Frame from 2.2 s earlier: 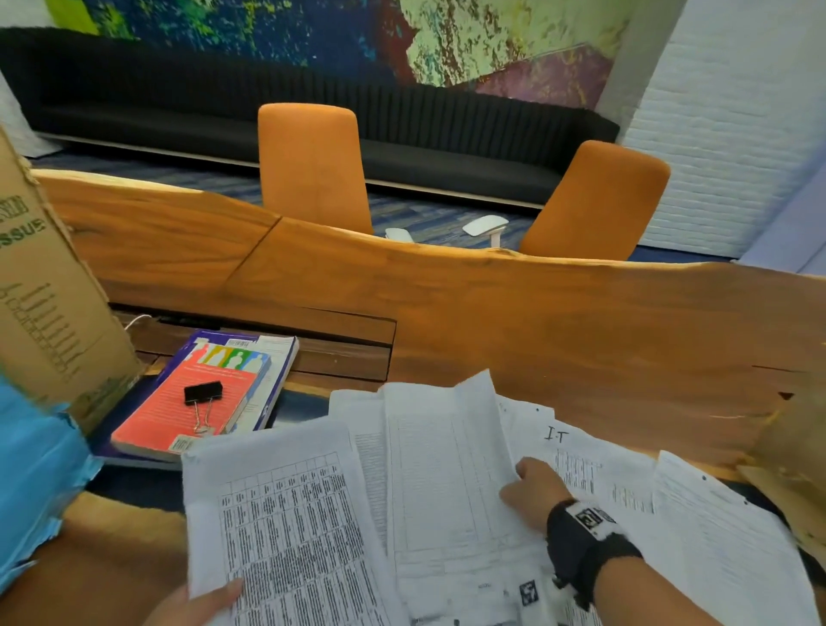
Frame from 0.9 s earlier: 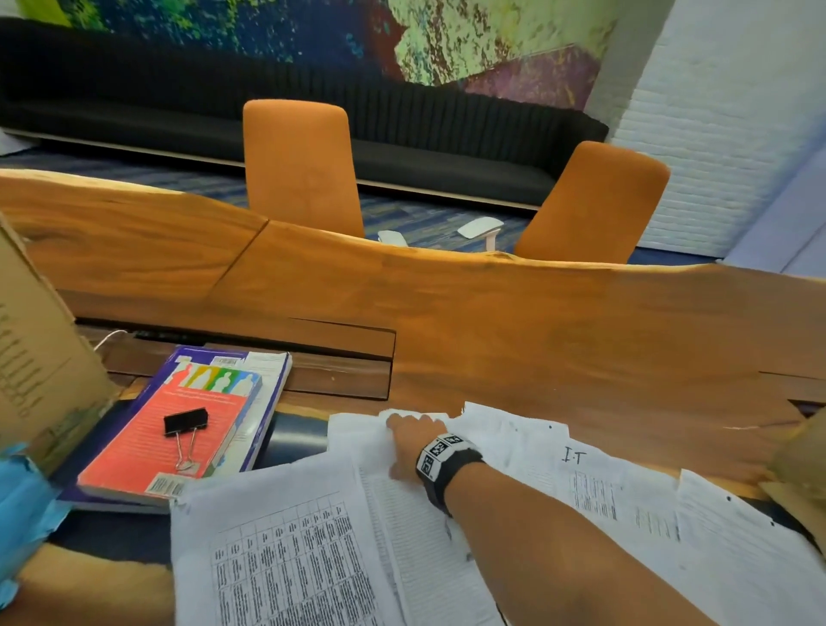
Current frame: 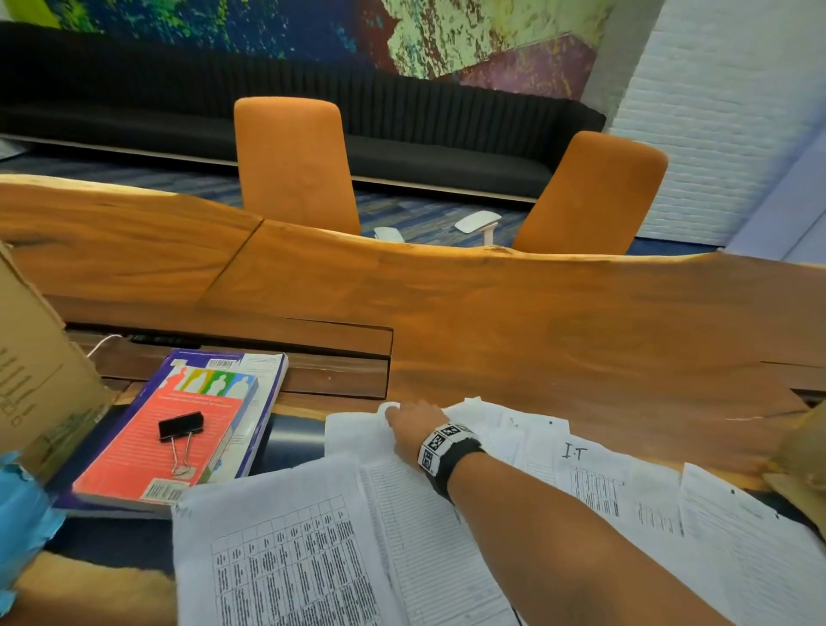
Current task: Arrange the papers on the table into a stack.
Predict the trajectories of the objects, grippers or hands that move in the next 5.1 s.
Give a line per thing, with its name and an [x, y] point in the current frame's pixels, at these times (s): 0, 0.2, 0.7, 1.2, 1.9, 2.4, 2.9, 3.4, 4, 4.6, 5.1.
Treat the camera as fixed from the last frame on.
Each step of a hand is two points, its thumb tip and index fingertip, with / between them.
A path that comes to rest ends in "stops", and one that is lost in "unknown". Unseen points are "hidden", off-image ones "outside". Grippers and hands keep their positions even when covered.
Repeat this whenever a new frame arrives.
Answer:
stack of printed papers: hidden hidden [286, 564] [348, 586] [325, 616] outside outside outside outside outside [266, 616]
bunch of ruled form sheets: hidden hidden outside [502, 614] hidden hidden hidden hidden hidden hidden hidden

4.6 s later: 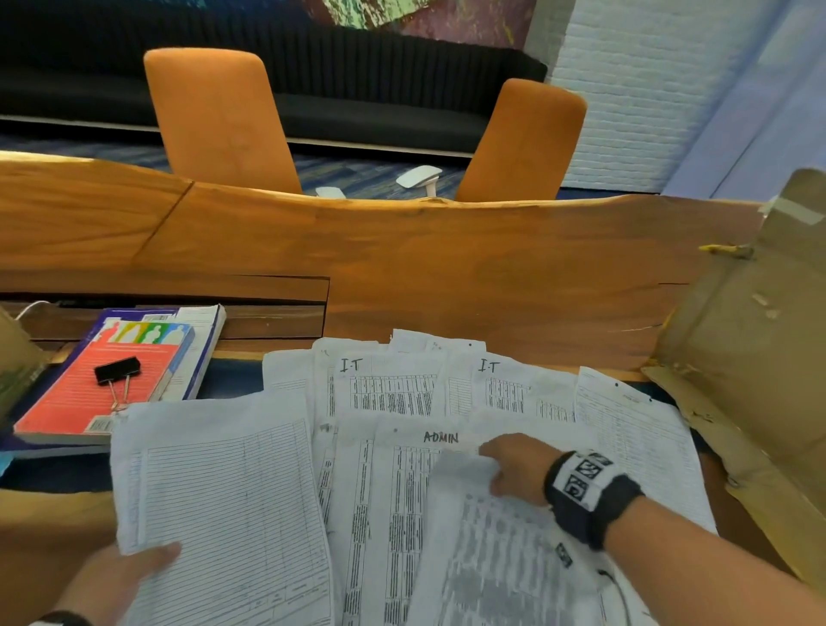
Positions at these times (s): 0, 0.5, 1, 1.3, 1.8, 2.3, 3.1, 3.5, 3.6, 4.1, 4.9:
stack of printed papers: [222, 527] [222, 522] [231, 501] [277, 428] [359, 435] [376, 416] [394, 380] [416, 354] [405, 362] [373, 370] [374, 446]
bunch of printed table sheets: [503, 555] [560, 533] [568, 566] [418, 545] [420, 564] hidden hidden hidden hidden hidden hidden
left hand: [188, 551]/[176, 536] [184, 560]/[162, 533] [184, 520]/[176, 512] [247, 434]/[253, 410] [338, 433]/[323, 392] [296, 401]/[303, 381] [335, 349]/[335, 328] [325, 411]/[280, 403] [320, 424]/[323, 419] [283, 397]/[273, 366] [288, 478]/[299, 457]
right hand: [495, 482]/[488, 475] [539, 448]/[532, 422] [543, 450]/[538, 460] [445, 350]/[423, 325] [419, 315]/[420, 318] [428, 361]/[430, 356] [450, 363]/[454, 335] [468, 336]/[479, 309] [461, 345]/[477, 321] [481, 363]/[487, 331] [428, 429]/[395, 365]

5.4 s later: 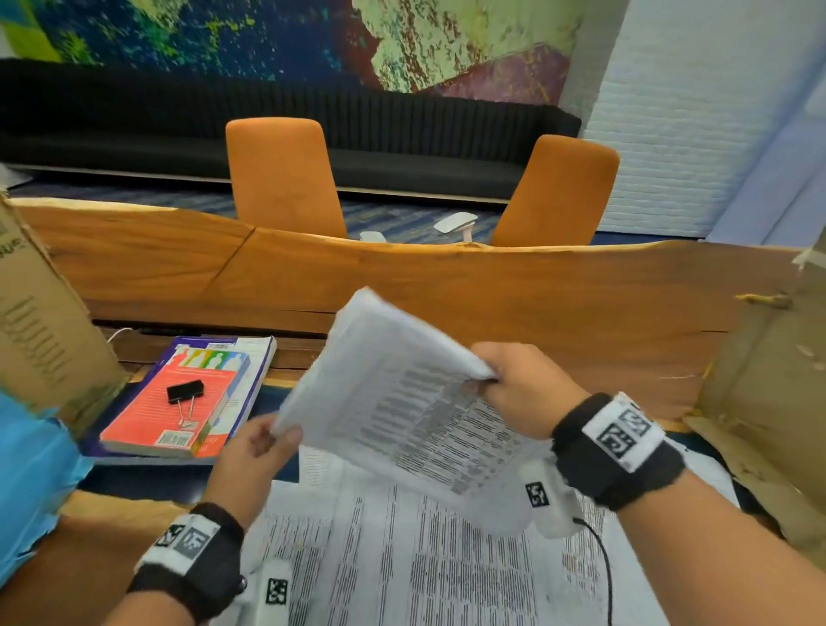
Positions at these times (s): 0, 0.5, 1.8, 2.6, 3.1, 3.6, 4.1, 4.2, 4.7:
stack of printed papers: [410, 413] [417, 380] [286, 540] [257, 411] [314, 428] [351, 452] [328, 464] [270, 467] [164, 472]
bunch of sheets marked ADMIN: [458, 568] [458, 568] [450, 570] [456, 542] [389, 476] [385, 463] [340, 475] hidden hidden
bunch of printed table sheets: hidden hidden hidden [267, 598] [267, 598] [267, 598] [267, 598] [267, 598] [301, 584]
left hand: [304, 430]/[300, 419] [377, 418]/[377, 385] [248, 560]/[242, 555] [217, 420]/[218, 411] [307, 451]/[314, 476] [317, 465]/[309, 441] [270, 474]/[266, 453] [210, 478]/[205, 457] [118, 488]/[103, 482]
right hand: [474, 381]/[475, 389] [453, 415]/[459, 394] [429, 480]/[424, 455] [485, 453]/[489, 444] [414, 363]/[416, 360] [409, 377]/[415, 374] [368, 371]/[374, 345] [393, 350]/[401, 330] [330, 515]/[328, 490]

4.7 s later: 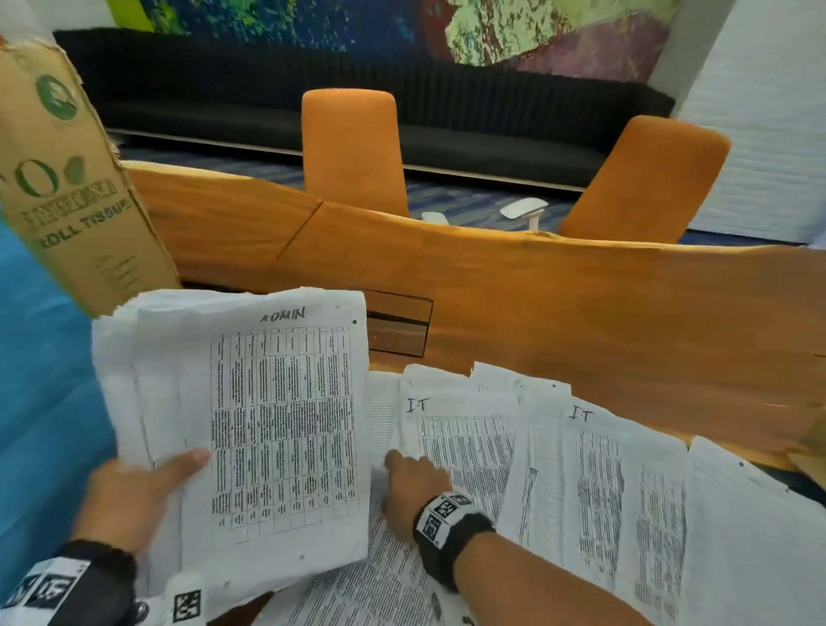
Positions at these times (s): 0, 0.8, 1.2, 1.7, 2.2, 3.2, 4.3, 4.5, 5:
stack of printed papers: [245, 439] [413, 494] [409, 490] [444, 479] [445, 448] [486, 396] [482, 413] [458, 414] [486, 439]
bunch of printed table sheets: [374, 574] [797, 587] [766, 564] [762, 570] [729, 555] hidden hidden hidden hidden
left hand: [206, 449]/[192, 441] [379, 499]/[365, 480] [374, 505]/[365, 492] [408, 480]/[392, 464] [457, 450]/[465, 451] [453, 426]/[431, 371] [391, 424]/[395, 407] [375, 400]/[372, 373] [409, 448]/[399, 413]
right hand: [392, 501]/[390, 475] [753, 525]/[744, 488] [725, 488]/[728, 455] [640, 470]/[651, 466] [529, 366]/[538, 368] [534, 389]/[541, 352] [574, 426]/[569, 406] [578, 442]/[580, 419] [602, 445]/[602, 404]

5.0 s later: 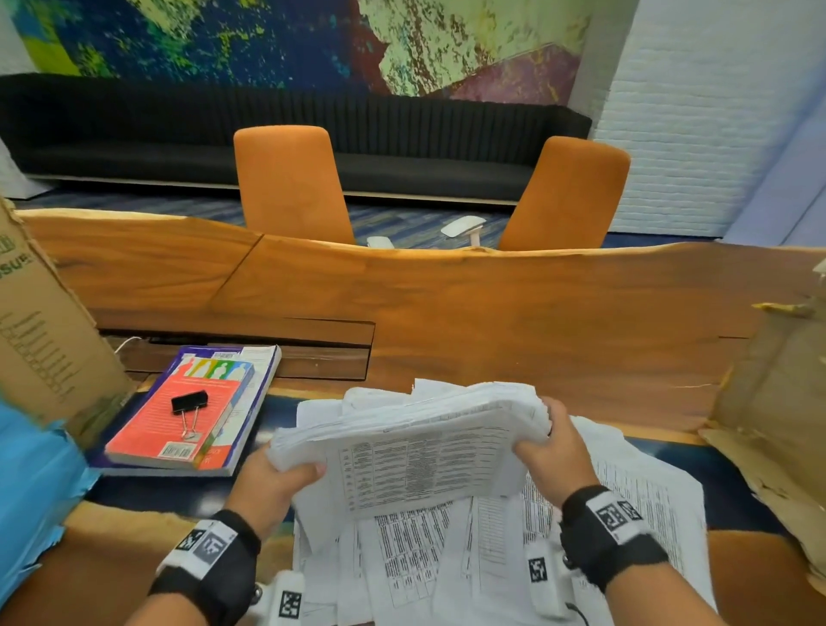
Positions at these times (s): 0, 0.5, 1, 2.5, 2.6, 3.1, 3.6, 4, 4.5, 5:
stack of printed papers: [410, 454] [401, 454] [391, 457] [395, 425] [382, 446] [331, 548] [332, 538] [332, 531] [333, 543] [300, 482]
bunch of sheets marked IT: [626, 510] [626, 510] [626, 510] [626, 510] [626, 510] [572, 530] [549, 505] [535, 502] [515, 503] [369, 504]
left hand: [330, 474]/[324, 440] [326, 469]/[325, 446] [321, 473]/[316, 452] [342, 423]/[345, 404] [333, 430]/[339, 409] [289, 538]/[281, 535] [289, 536]/[287, 531] [288, 534]/[289, 525] [291, 523]/[295, 510] [313, 453]/[323, 451]
right hand: [519, 445]/[518, 406] [477, 447]/[475, 368] [420, 410]/[432, 414] [450, 441]/[433, 415] [439, 464]/[424, 434] [608, 467]/[607, 446] [557, 418]/[552, 411] [539, 434]/[557, 417] [503, 452]/[502, 452] [382, 390]/[371, 372]

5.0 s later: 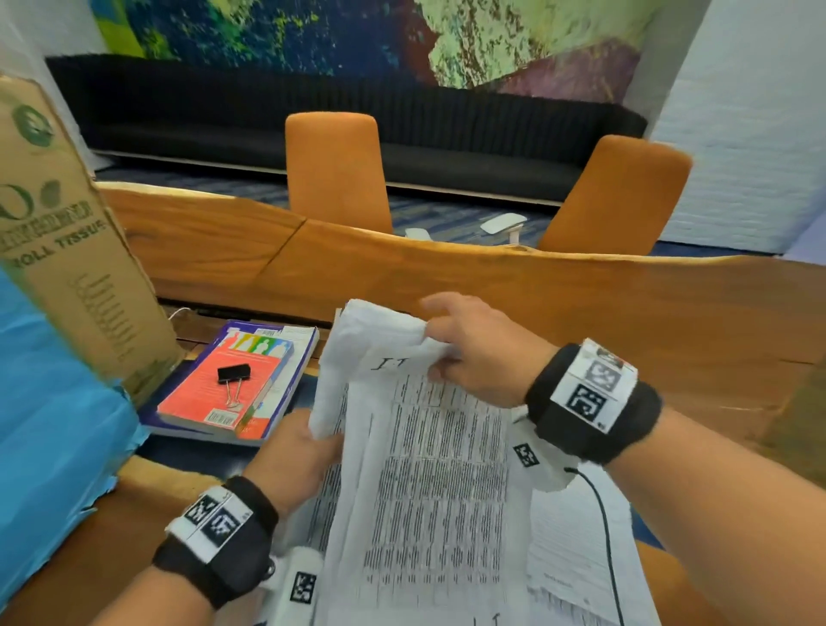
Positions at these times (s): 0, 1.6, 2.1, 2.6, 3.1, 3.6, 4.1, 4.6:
stack of printed papers: [342, 458] [370, 509] [351, 510] [329, 511] [326, 518] [331, 535] [362, 466] [349, 385]
bunch of ruled form sheets: [574, 549] [558, 501] [557, 515] [538, 509] [474, 500] [566, 536] [669, 532] [456, 465]
left hand: [355, 432]/[366, 431] [248, 560]/[235, 544] unknown
right hand: [430, 377]/[419, 359] [546, 424]/[548, 414] [531, 451]/[544, 415] [510, 439]/[503, 433] [439, 413]/[428, 399] [539, 464]/[522, 454] [601, 455]/[604, 467] [472, 348]/[465, 346]

